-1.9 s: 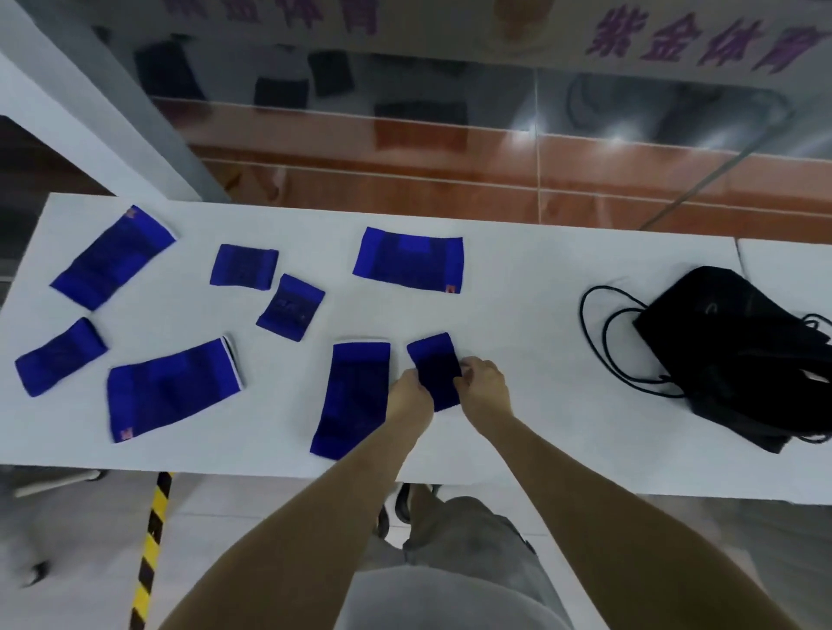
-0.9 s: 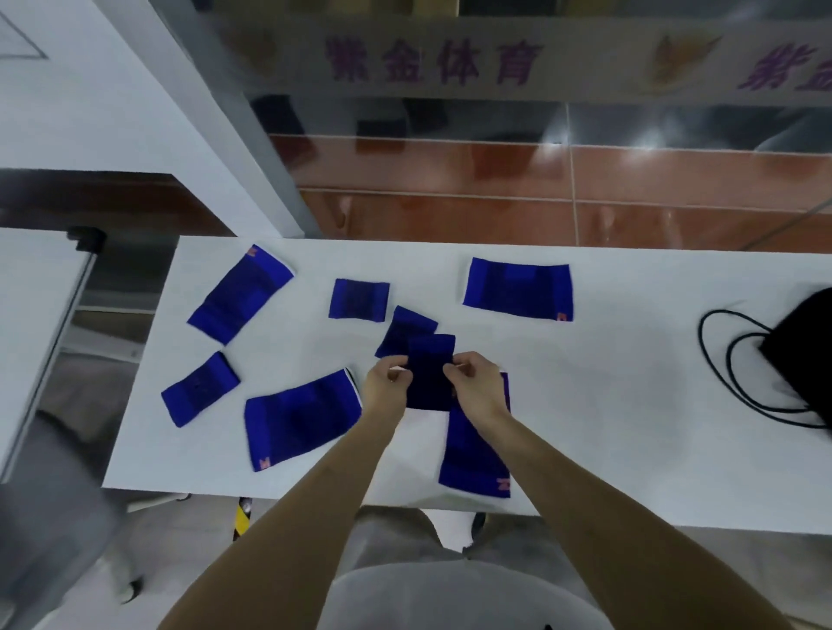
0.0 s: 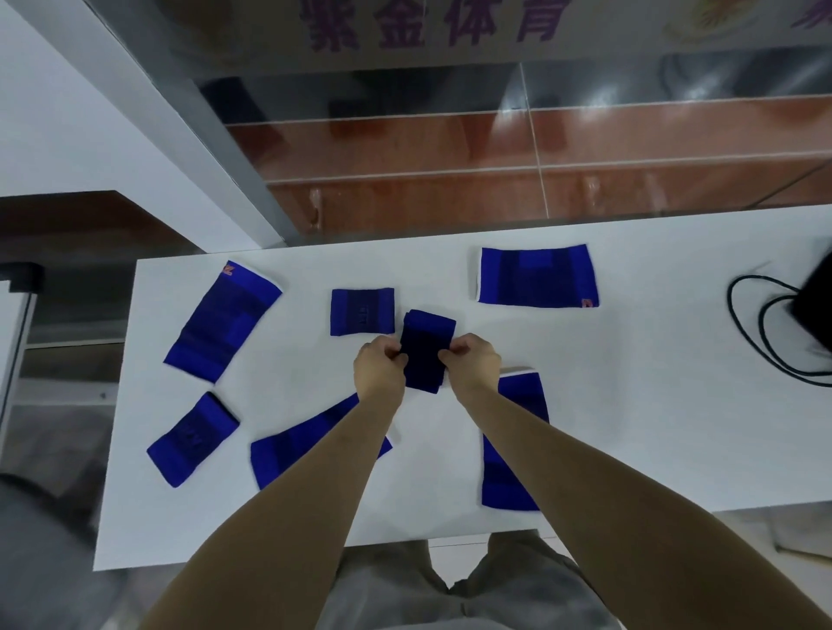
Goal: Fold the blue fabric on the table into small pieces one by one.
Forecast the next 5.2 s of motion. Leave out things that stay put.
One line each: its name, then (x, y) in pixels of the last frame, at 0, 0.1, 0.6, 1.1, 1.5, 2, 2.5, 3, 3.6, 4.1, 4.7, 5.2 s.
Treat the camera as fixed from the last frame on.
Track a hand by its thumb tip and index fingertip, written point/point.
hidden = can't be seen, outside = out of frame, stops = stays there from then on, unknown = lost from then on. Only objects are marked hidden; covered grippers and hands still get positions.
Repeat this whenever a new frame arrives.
small blue fabric band: (426, 351) (425, 350) (445, 362) (564, 375) (620, 376) (625, 382) (624, 371) (618, 374) (617, 373) (626, 372) stops
left hand: (398, 355)/(397, 348) (399, 360)/(398, 351) (430, 360)/(431, 363) (553, 375)/(548, 358) (623, 391)/(612, 356) (626, 375)/(609, 374) (617, 388)/(608, 362) (601, 412)/(619, 376) (610, 433)/(626, 387) (621, 426)/(627, 378) (549, 401)/(532, 365) (315, 412)/(304, 383)
right hand: (445, 351)/(449, 349) (443, 350)/(449, 346) (469, 355)/(476, 350) (589, 379)/(582, 363) (652, 382)/(647, 356) (663, 385)/(656, 363) (661, 376)/(658, 359) (654, 397)/(651, 390) (660, 393)/(645, 385) (669, 402)/(658, 380) (605, 385)/(596, 364) (390, 375)/(387, 353)

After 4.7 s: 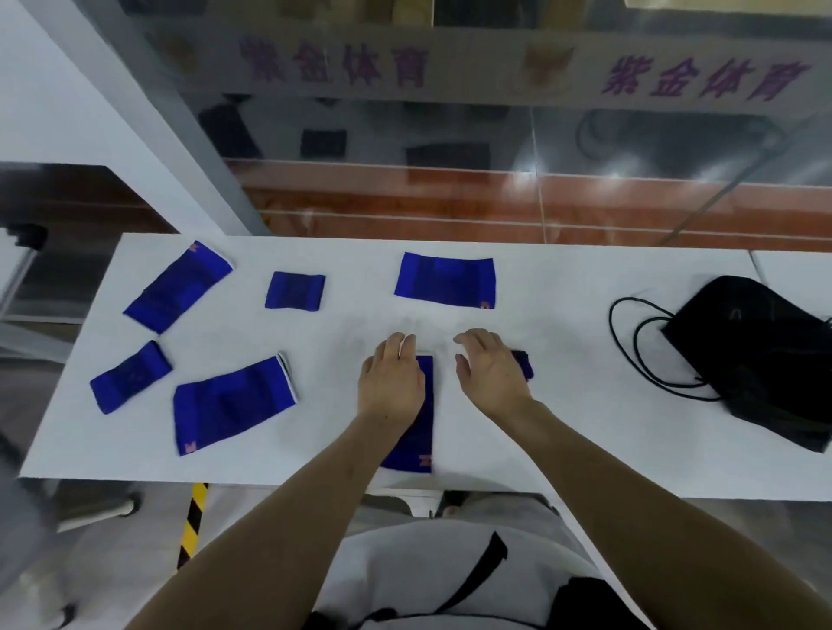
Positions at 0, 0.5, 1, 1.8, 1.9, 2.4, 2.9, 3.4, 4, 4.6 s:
small blue fabric band: (130, 377) (130, 377) (130, 377) (137, 370) (142, 369) (227, 318) (292, 288) (292, 291) (296, 316) (306, 307)
left hand: (413, 364)/(407, 336) (222, 351)/(220, 329) (125, 380)/(126, 362) (100, 385)/(101, 380) (108, 379)/(108, 375) (199, 312)/(191, 305) (263, 282)/(259, 279) (276, 297)/(269, 287) (280, 303)/(263, 291) (291, 310)/(290, 291)
right hand: (462, 357)/(460, 341) (287, 329)/(290, 313) (189, 348)/(193, 336) (153, 372)/(150, 330) (156, 365)/(155, 344) (246, 314)/(257, 300) (318, 286)/(321, 280) (304, 286)/(309, 271) (298, 307)/(308, 306) (313, 315)/(317, 291)

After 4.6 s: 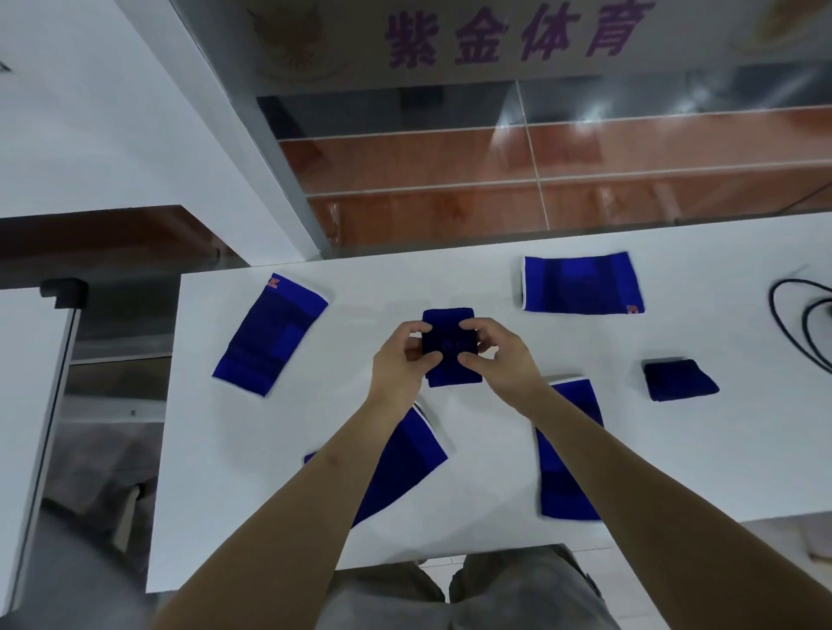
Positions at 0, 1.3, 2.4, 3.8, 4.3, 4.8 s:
large blue fabric sleeve: (567, 461) (567, 461) (567, 461) (567, 461) (601, 466) (606, 483)
left hand: (435, 353)/(430, 330) (441, 377)/(455, 346) (446, 391)/(454, 345) (529, 472)/(522, 441) (563, 492)/(549, 453) (549, 478)/(556, 453)
right hand: (463, 356)/(462, 326) (492, 368)/(484, 356) (492, 372)/(486, 356) (609, 434)/(600, 416) (609, 456)/(602, 430) (586, 439)/(567, 417)

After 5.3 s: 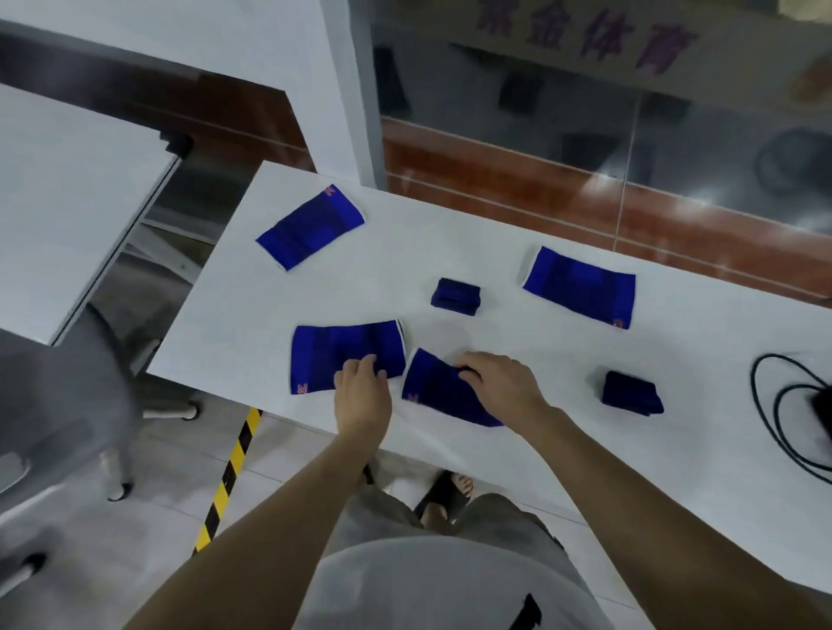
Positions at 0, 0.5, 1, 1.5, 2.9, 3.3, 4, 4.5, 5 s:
large blue fabric sleeve: (451, 387) (426, 343) (378, 338) (354, 336) (363, 349) (358, 343) (361, 326) (367, 340) (369, 341)
large blue fabric sleeve: (345, 353) (357, 340) (337, 338) (350, 340) (362, 349) (357, 343) (359, 328) (366, 339) (368, 340)
left hand: (378, 369)/(371, 354) (346, 383)/(363, 361) (333, 340)/(347, 337) (320, 349)/(331, 326) (342, 317)/(334, 314) (343, 311)/(345, 319) (333, 346)/(331, 342) (333, 348)/(332, 316) (341, 354)/(354, 326)
right hand: (464, 368)/(457, 366) (452, 324)/(444, 315) (403, 324)/(398, 320) (377, 318)/(373, 315) (382, 323)/(389, 317) (375, 313)/(383, 305) (384, 344)/(386, 334) (392, 342)/(397, 343) (390, 346)/(403, 330)

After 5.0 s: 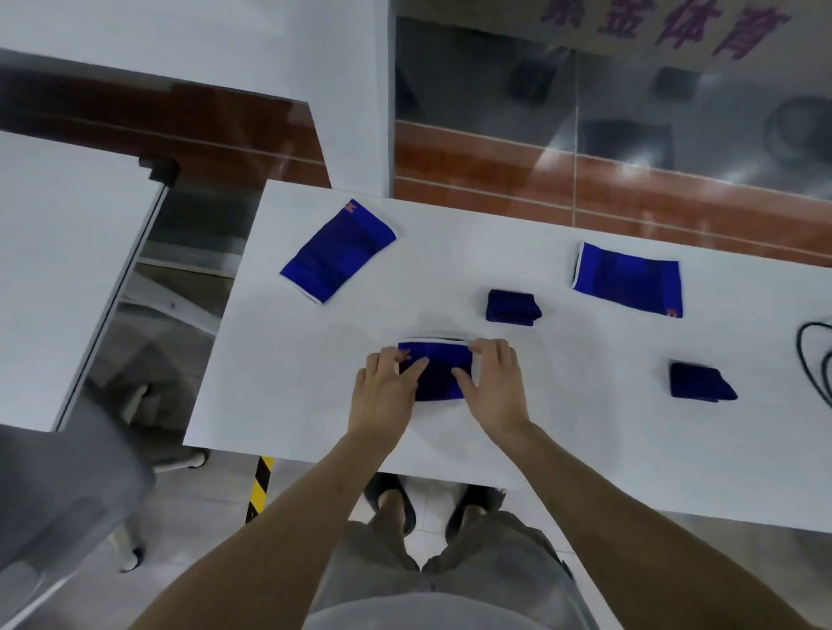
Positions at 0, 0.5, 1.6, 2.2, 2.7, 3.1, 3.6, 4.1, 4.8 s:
large blue fabric sleeve: (338, 251) (338, 251) (338, 251) (338, 251) (352, 277) (365, 292) (372, 282) (434, 273) (630, 294)
left hand: (409, 390)/(417, 357) (425, 388)/(424, 347) (393, 355)/(388, 329) (306, 275)/(305, 265) (319, 296)/(307, 280) (338, 318)/(325, 307) (337, 319)/(344, 300) (382, 283)/(386, 283) (582, 275)/(582, 278)
right hand: (459, 373)/(472, 354) (449, 387)/(456, 349) (440, 330)/(429, 313) (381, 256)/(374, 241) (384, 266)/(384, 255) (399, 279)/(397, 261) (387, 268)/(396, 223) (475, 250)/(475, 253) (701, 285)/(692, 289)

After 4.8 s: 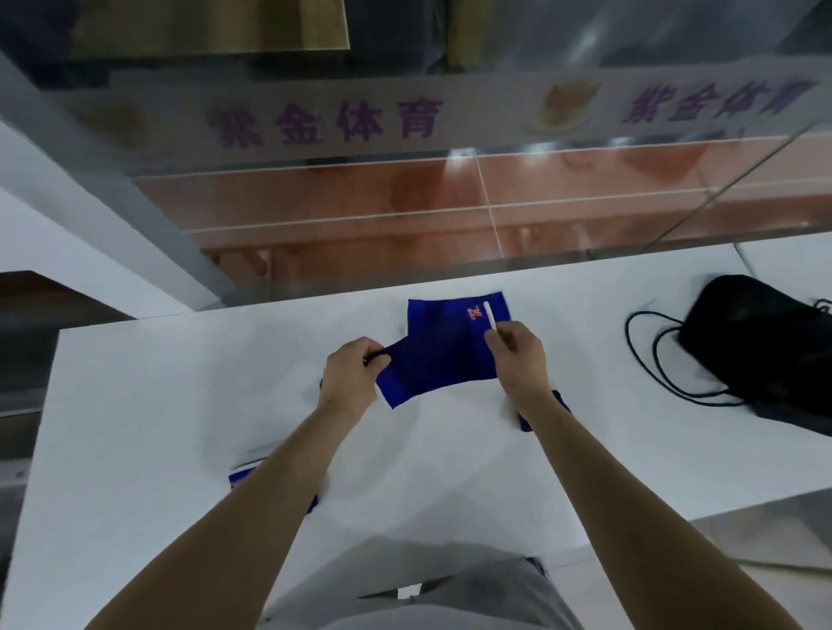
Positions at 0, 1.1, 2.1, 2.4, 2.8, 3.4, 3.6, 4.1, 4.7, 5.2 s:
large blue fabric sleeve: (439, 355) (466, 319) (459, 324) (465, 327) (463, 331) (459, 339) stops
large blue fabric sleeve: (442, 314) hidden hidden (465, 327) (463, 331) (459, 342) stops
left hand: (381, 355)/(383, 357) (415, 324)/(405, 313) (402, 341)/(403, 338) (418, 343)/(423, 331) (469, 377)/(469, 347) (445, 361)/(449, 359) (441, 353)/(449, 348) (434, 351)/(427, 343) (446, 348)/(444, 321) (457, 351)/(444, 319)
right hand: (493, 333)/(489, 336) (525, 313)/(522, 305) (506, 318)/(516, 310) (511, 333)/(509, 332) (499, 348)/(498, 351) (487, 350)/(484, 335) (482, 350)/(479, 330) (473, 333)/(478, 329) (473, 340)/(470, 314) (475, 346)/(470, 317)

